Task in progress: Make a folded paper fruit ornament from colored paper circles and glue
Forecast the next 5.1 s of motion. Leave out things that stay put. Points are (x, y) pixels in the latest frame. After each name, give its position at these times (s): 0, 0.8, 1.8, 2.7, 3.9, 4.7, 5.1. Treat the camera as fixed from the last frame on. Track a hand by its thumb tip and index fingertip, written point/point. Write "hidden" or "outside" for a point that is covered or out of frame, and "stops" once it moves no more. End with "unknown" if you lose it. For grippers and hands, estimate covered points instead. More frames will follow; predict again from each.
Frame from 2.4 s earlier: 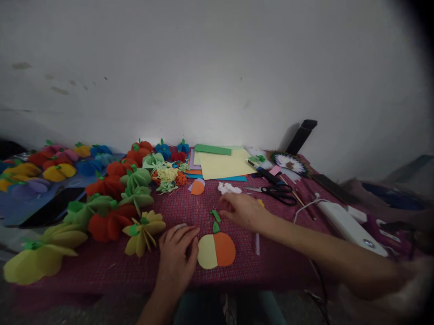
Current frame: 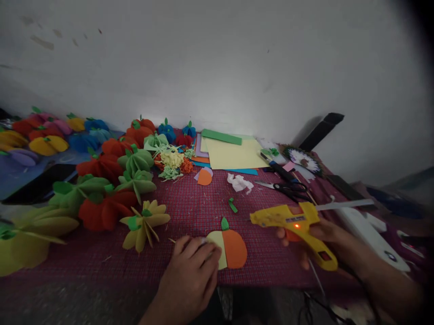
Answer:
yellow hot glue gun: (296, 223) (258, 228) (254, 227) (256, 227) (253, 230) (279, 231) (301, 230)
right hand: (304, 228)/(279, 217) (256, 243)/(257, 253) (249, 243)/(258, 253) (252, 242)/(260, 253) (248, 243)/(257, 256) (269, 252)/(269, 257) (300, 239)/(293, 201)

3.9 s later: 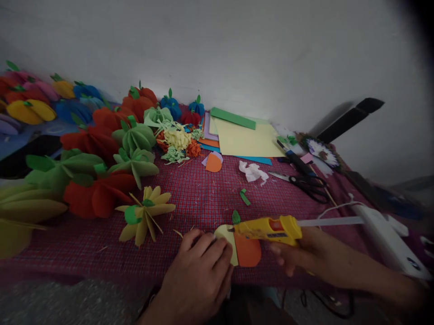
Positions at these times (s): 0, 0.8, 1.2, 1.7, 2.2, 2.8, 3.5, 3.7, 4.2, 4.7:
small green paper stem strip: (245, 198) (245, 198) (245, 198) (244, 195) (243, 201) (249, 216) (239, 214) (234, 215) (230, 218) (229, 218)
yellow hot glue gun: (275, 230) (316, 240) (350, 243) (317, 228) (332, 235) (337, 223) stops
left hand: (234, 265)/(237, 250) (233, 266)/(238, 252) (231, 265)/(241, 252) (248, 198)/(242, 193) (246, 194)/(243, 196) (252, 218)/(250, 216) (224, 220)/(232, 208) (220, 236)/(232, 224) (216, 243)/(230, 236) (215, 245)/(233, 234)
right hand: (269, 245)/(275, 259) (299, 262)/(294, 263) (328, 244)/(325, 200) (307, 232)/(305, 202) (319, 237)/(307, 214) (250, 220)/(248, 218) (241, 220)/(238, 222) (239, 219)/(236, 223) (235, 219)/(234, 224) (234, 220)/(234, 224)

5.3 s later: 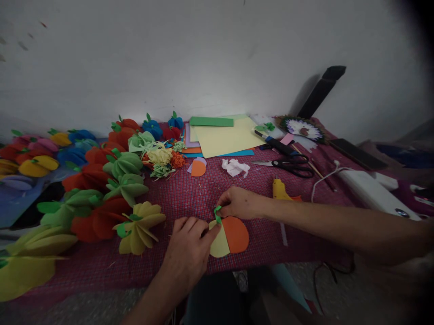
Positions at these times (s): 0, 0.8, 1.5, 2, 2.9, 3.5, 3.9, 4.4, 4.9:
yellow hot glue gun: (280, 191) (280, 191) (280, 191) (280, 191) (280, 191) (280, 191) (293, 205) (284, 200) (302, 215)
left hand: (206, 240)/(222, 226) (206, 240)/(221, 226) (206, 239)/(221, 224) (207, 239)/(218, 227) (207, 242)/(221, 228) (203, 241)/(217, 221) (206, 265)/(217, 246) (209, 258)/(217, 239) (220, 250)/(223, 231)
right hand: (220, 214)/(221, 218) (220, 214)/(220, 218) (239, 214)/(229, 218) (232, 220)/(227, 224) (228, 221)/(224, 227) (254, 220)/(240, 219) (298, 226)/(275, 209) (303, 213)/(284, 197) (309, 242)/(290, 222)

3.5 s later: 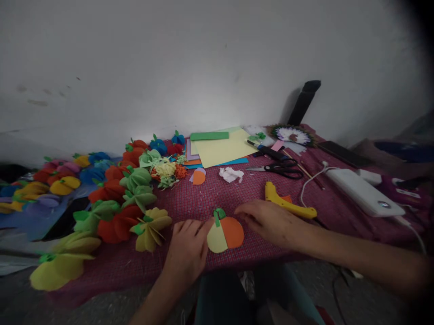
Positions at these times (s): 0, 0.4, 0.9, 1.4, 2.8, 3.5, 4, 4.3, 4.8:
yellow hot glue gun: (277, 199) (272, 199) (276, 199) (290, 205) (263, 216) (264, 215) (263, 215) (261, 216) (256, 220)
left hand: (204, 238)/(216, 221) (206, 256)/(215, 240) (208, 250)/(215, 234) (219, 245)/(221, 229) (220, 264)/(220, 248) (220, 262)/(217, 246) (219, 263)/(217, 247) stops
right hand: (245, 216)/(234, 217) (282, 219)/(262, 206) (293, 211)/(276, 198) (289, 230)/(276, 217) (244, 230)/(251, 236) (244, 230)/(254, 237) (245, 231)/(254, 237) (244, 230)/(253, 238) (239, 233)/(249, 242)

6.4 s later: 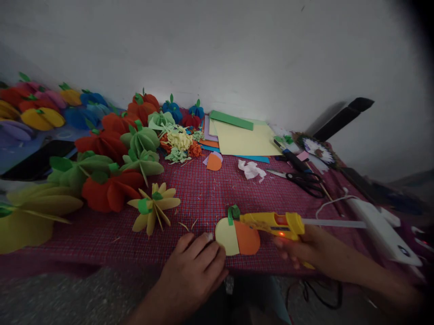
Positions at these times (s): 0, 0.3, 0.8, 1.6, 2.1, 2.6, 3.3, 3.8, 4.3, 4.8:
yellow hot glue gun: (279, 226) (272, 224) (262, 231) (264, 242) (266, 248) (272, 255) (292, 257) (290, 258) (282, 259) (273, 257)
right hand: (273, 244)/(274, 247) (267, 241)/(270, 250) (260, 247)/(268, 262) (262, 258)/(271, 272) (267, 267)/(273, 279) (275, 274)/(269, 278) (290, 278)/(295, 290) (292, 278)/(294, 289) (282, 276)/(291, 290) (274, 273)/(268, 276)

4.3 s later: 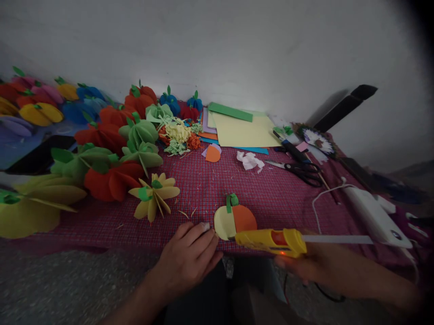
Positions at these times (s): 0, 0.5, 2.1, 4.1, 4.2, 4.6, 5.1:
yellow hot glue gun: (277, 242) (268, 239) (258, 219) (258, 225) (260, 228) (264, 233) (269, 240)
right hand: (276, 256)/(284, 269) (268, 254)/(263, 257) (256, 237)/(266, 247) (255, 240)/(268, 255) unknown

